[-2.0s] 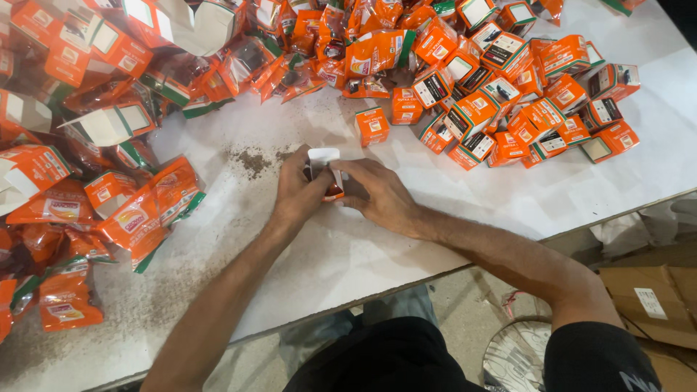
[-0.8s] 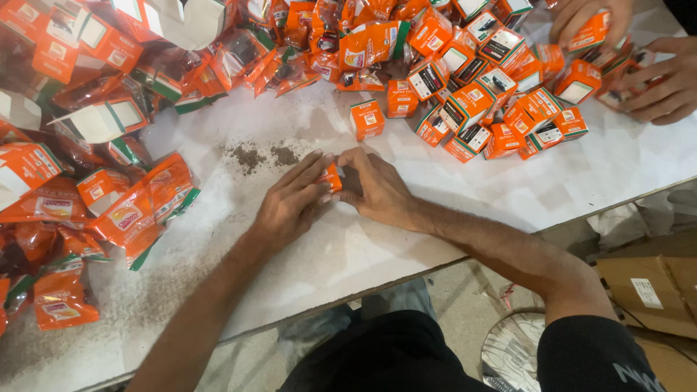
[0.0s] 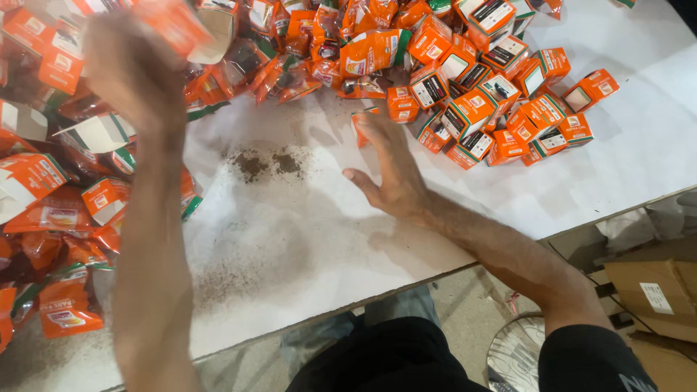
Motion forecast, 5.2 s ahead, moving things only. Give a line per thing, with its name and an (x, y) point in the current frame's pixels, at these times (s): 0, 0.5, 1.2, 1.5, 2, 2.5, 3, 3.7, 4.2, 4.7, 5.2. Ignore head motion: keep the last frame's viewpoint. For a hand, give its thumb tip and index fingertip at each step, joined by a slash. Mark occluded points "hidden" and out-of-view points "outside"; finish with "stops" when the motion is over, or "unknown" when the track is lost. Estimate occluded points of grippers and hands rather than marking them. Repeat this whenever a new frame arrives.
small orange carton: (174, 26) (323, 175) (321, 183) (325, 187) (325, 187) (321, 181) (322, 186) (325, 187) (407, 72) (467, 87) (467, 87)
small orange carton: (216, 33) (216, 33) (216, 33) (216, 33) (216, 33) (216, 33) (216, 33) (216, 33) (216, 33) (346, 169) (331, 182)
orange plastic packet: (297, 81) (290, 68) (286, 162) (274, 168) (325, 195) (326, 188) hidden hidden hidden hidden hidden
orange plastic packet: hidden hidden (278, 111) (278, 111) (278, 111) (278, 111) (278, 111) (278, 111) (278, 111) (278, 111) (273, 146)
left hand: (184, 35)/(173, 15) (295, 84)/(300, 51) (282, 181)/(284, 136) (277, 175)/(264, 155) (326, 197)/(322, 182) (317, 172)/(316, 165) (323, 183)/(326, 176) (332, 208)/(321, 196) (251, 83)/(202, 48) (316, 162)/(340, 145) (281, 158)/(274, 124)
right hand: (343, 172)/(363, 118) (334, 198)/(334, 162) (336, 207)/(333, 168) (336, 213)/(333, 177) (333, 214)/(334, 175) (335, 210)/(333, 169) (338, 208)/(332, 180) (335, 207)/(345, 173) (370, 128)/(401, 84) (337, 190)/(343, 136) (338, 206)/(335, 168)

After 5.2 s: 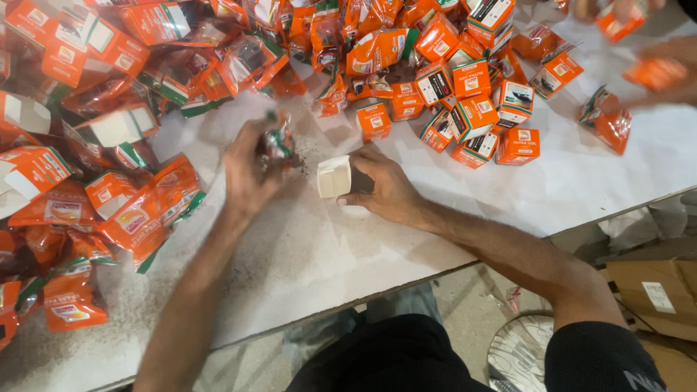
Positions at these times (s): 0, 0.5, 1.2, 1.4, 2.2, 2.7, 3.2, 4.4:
small orange carton: (334, 177) (329, 177) (325, 175) (326, 177) (331, 185) (334, 185) (402, 70) (402, 70)
small orange carton: hidden hidden hidden hidden (130, 125) (130, 125) (149, 115) (334, 185)
orange plastic packet: (277, 142) (332, 180) (328, 178) hidden hidden hidden hidden hidden
orange plastic packet: (176, 188) (176, 188) (176, 188) (176, 188) (176, 188) (176, 188) (176, 188) (320, 194)
left hand: (284, 154)/(277, 119) (334, 197)/(331, 175) (331, 168)/(328, 168) (320, 177)/(326, 169) (331, 199)/(331, 177) (336, 207)/(333, 192) (162, 119)/(130, 89) (324, 212)/(330, 196)
right hand: (341, 203)/(338, 164) (335, 207)/(334, 170) (338, 202)/(341, 157) (339, 203)/(328, 166) (341, 198)/(347, 168) (340, 203)/(336, 161) (360, 147)/(399, 85) (340, 208)/(335, 173)

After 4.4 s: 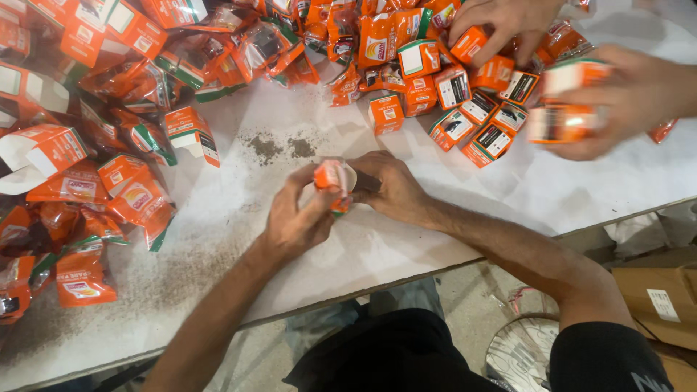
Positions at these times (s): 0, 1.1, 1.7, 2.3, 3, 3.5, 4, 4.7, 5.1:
small orange carton: (343, 176) (330, 172) (325, 178) (329, 185) (329, 189) (335, 185) (365, 143) (453, 117) hidden
small orange carton: (191, 133) (191, 133) (191, 133) (191, 133) (191, 133) (191, 133) (191, 133) (335, 144) (322, 149)
left hand: (332, 203)/(339, 187) (348, 208)/(335, 190) (324, 181)/(326, 170) (320, 199)/(320, 161) (330, 200)/(336, 177) (326, 203)/(330, 190) (307, 191)/(304, 168) (344, 135)/(343, 132) (360, 104)/(356, 60)
right hand: (347, 200)/(344, 165) (346, 199)/(338, 165) (341, 205)/(334, 178) (344, 204)/(348, 172) (345, 204)/(353, 173) (339, 206)/(349, 172) (358, 160)/(364, 122) (360, 185)/(355, 146) (343, 193)/(360, 126)

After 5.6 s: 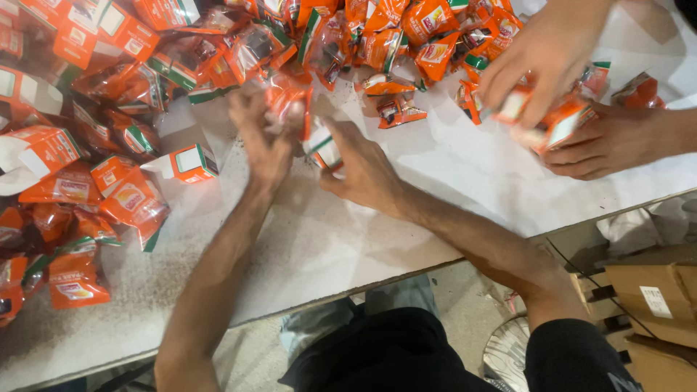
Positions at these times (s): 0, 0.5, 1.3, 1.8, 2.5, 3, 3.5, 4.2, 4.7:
small orange carton: (323, 149) (329, 166) (322, 173) (314, 174) (315, 175) (324, 179) (365, 141) (403, 121) (403, 121)
small orange carton: (190, 163) (190, 163) (190, 163) (190, 163) (190, 163) (190, 163) (173, 165) (340, 160) (322, 179)
orange plastic packet: (286, 101) (286, 156) (326, 176) (316, 177) hidden hidden hidden hidden hidden
orange plastic packet: (328, 48) (328, 48) (328, 48) (328, 48) (328, 48) (328, 48) (328, 48) (325, 34) (270, 142)
left hand: (300, 103)/(276, 82) (286, 167)/(281, 150) (321, 177)/(320, 167) (316, 168)/(306, 165) (309, 171)/(314, 156) (324, 191)/(319, 182) (243, 187)/(232, 148) (335, 67)/(362, 40) (273, 154)/(262, 124)
right hand: (326, 175)/(325, 119) (344, 188)/(340, 142) (341, 197)/(331, 158) (336, 197)/(330, 159) (337, 198)/(325, 171) (337, 196)/(334, 165) (362, 159)/(358, 122) (348, 183)/(353, 146) (331, 207)/(333, 167)

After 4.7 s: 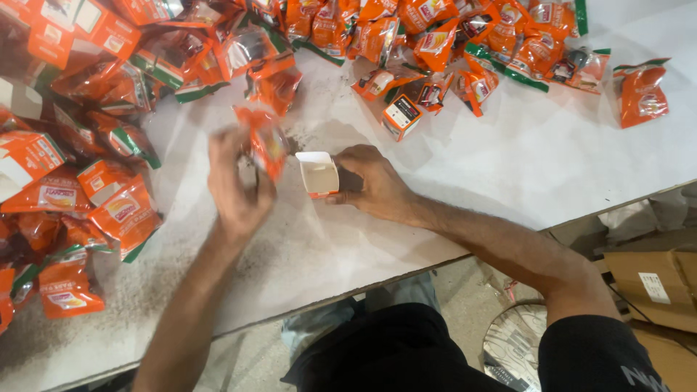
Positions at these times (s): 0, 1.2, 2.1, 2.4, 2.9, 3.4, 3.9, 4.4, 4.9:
small orange carton: (319, 176) (314, 175) (325, 179) (328, 173) (490, 122) (550, 102) stops
small orange carton: (106, 30) (106, 30) (106, 30) (106, 30) (106, 30) (308, 93) (327, 161) (329, 173) (318, 170)
orange plastic packet: (264, 140) (312, 178) hidden hidden hidden hidden hidden hidden hidden
orange plastic packet: (277, 86) (277, 86) (277, 86) (277, 86) (277, 86) (277, 86) (280, 72) (307, 192) (319, 175)
orange plastic packet: hidden hidden hidden hidden hidden hidden hidden (297, 156) (276, 127)
orange plastic packet: hidden hidden hidden hidden hidden hidden hidden (270, 91) (276, 76)
left hand: (267, 152)/(255, 122) (302, 181)/(315, 164) (326, 199)/(318, 186) (318, 201)/(311, 179) (167, 55)/(98, 5) (310, 134)/(286, 88) (284, 97)/(293, 71) (318, 202)/(301, 201) (322, 184)/(315, 167)
right hand: (330, 204)/(329, 164) (331, 202)/(321, 169) (328, 198)/(335, 162) (334, 191)/(325, 147) (480, 139)/(501, 100) (330, 163)/(342, 105) (339, 186)/(341, 143) (332, 196)/(329, 164) (329, 200)/(326, 159)

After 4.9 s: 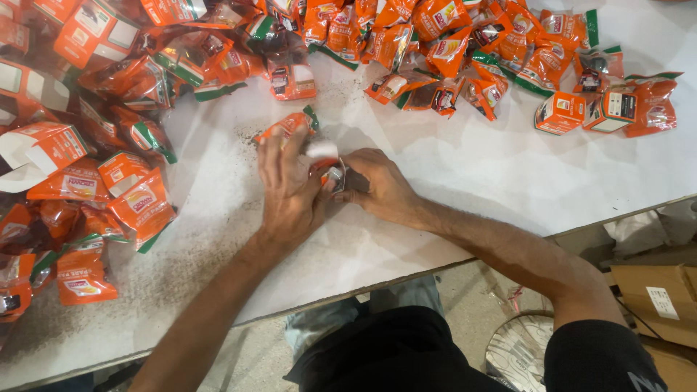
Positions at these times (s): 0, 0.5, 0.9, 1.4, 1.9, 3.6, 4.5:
small orange carton: (329, 170) (328, 171) (330, 170) (323, 171) (327, 177) (595, 133) (595, 133)
small orange carton: (174, 10) (174, 10) (174, 10) (174, 10) (174, 10) hidden (339, 172)
orange plastic packet: (288, 127) (288, 127) (288, 127) (288, 127) (288, 127) (288, 127) (289, 148)
left hand: (331, 184)/(325, 167) (334, 176)/(323, 167) (329, 178)/(329, 169) (320, 164)/(317, 164) (322, 169)/(323, 165) (194, 13)/outside (295, 164)/(295, 136)
right hand: (337, 200)/(336, 160) (336, 201)/(337, 162) (341, 201)/(336, 162) (339, 198)/(336, 161) (343, 199)/(333, 172) (348, 188)/(351, 146) (344, 198)/(348, 163)

